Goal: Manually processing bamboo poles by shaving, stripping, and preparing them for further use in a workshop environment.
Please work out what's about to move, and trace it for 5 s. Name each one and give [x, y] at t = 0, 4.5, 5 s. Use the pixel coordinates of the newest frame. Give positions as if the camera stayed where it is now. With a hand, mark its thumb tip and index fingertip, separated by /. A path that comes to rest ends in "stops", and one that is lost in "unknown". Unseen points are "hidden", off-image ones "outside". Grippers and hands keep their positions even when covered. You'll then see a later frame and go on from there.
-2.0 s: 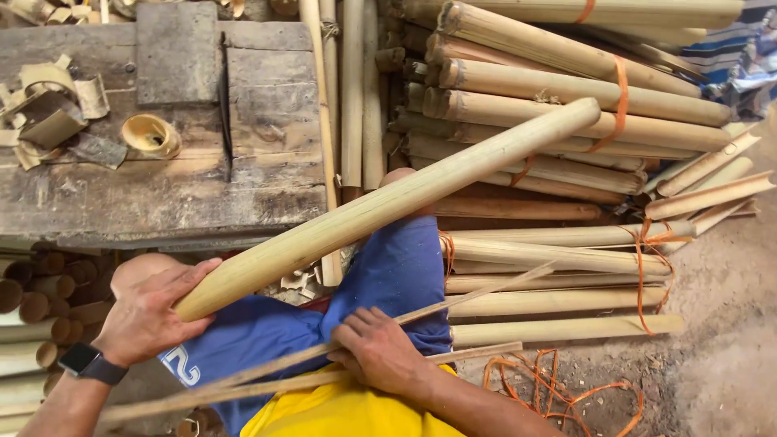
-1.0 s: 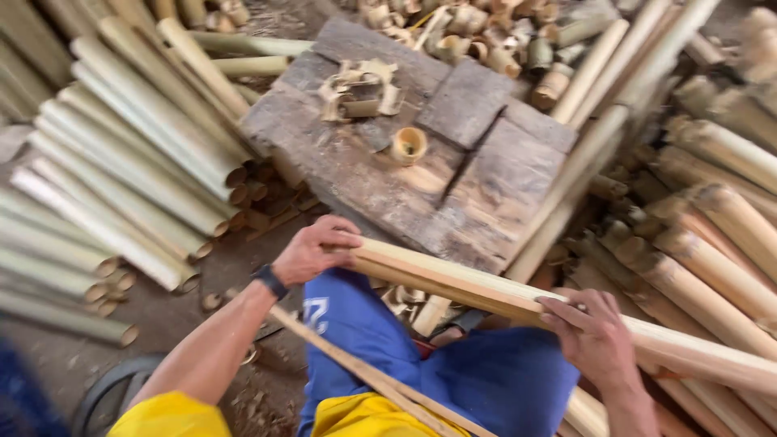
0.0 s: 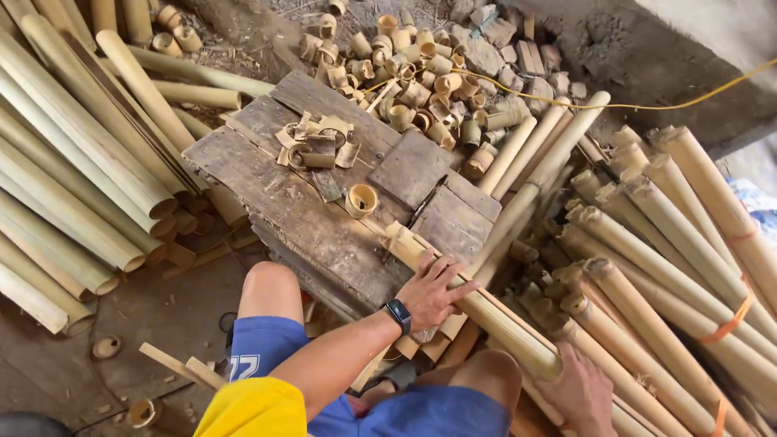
bundle of split bamboo lengths: [504, 325] [489, 298] [474, 305]
thin bamboo measuring stick: [510, 318] hidden [486, 294]
left hand: [456, 310]/[479, 281] [509, 331]/[513, 283] [472, 299]/[456, 280]

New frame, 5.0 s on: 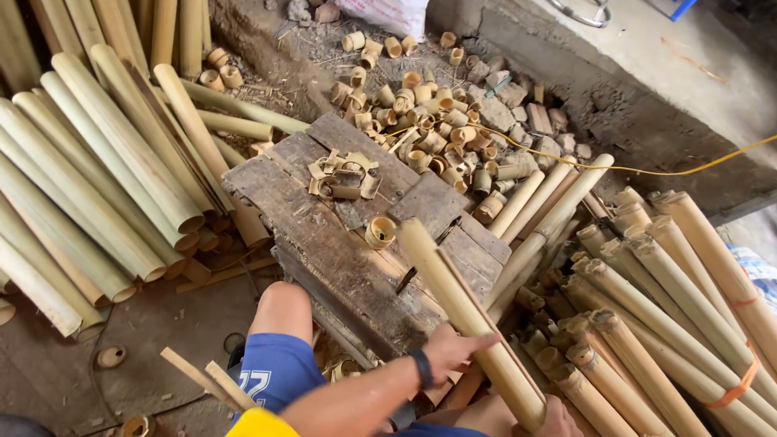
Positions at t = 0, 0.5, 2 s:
bundle of split bamboo lengths: [483, 340] hidden [491, 325]
left hand: [488, 331]/[470, 313] [433, 189]/[427, 145] [477, 333]/[479, 301]

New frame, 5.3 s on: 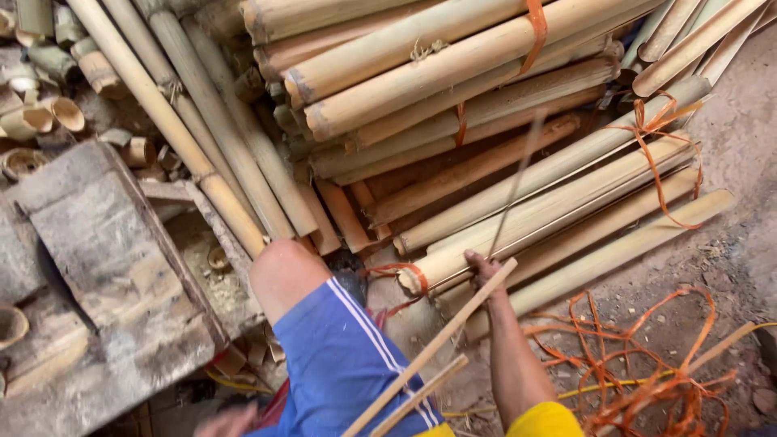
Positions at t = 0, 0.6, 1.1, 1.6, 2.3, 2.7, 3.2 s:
thin bamboo measuring stick: [507, 212] [591, 228] [733, 255] [530, 285] [184, 335] [182, 364] [185, 374]
bundle of split bamboo lengths: [546, 216] [575, 201] [668, 289] [485, 314] [155, 358] [151, 389] [154, 392]
left hand: [280, 420]/[257, 384] [446, 358]/[446, 294] [426, 258]/[422, 236] [400, 234]/[415, 183] outside/[23, 395] outside outside/[68, 422]
right hand: [465, 254]/[468, 262] [529, 241]/[528, 245] [685, 309]/[641, 302] unknown

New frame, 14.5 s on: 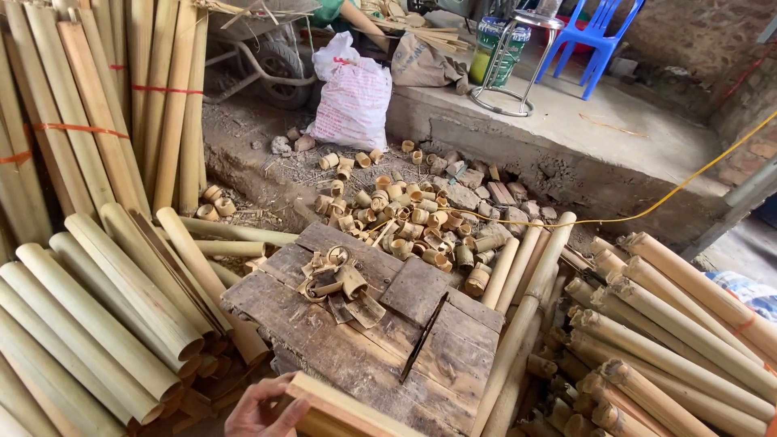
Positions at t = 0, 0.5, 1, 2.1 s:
bundle of split bamboo lengths: [358, 416] [415, 404] [472, 391] [494, 399]
left hand: [300, 399]/[291, 390] [492, 404]/[480, 328] [468, 353]/[446, 337] [453, 407]/[474, 362]

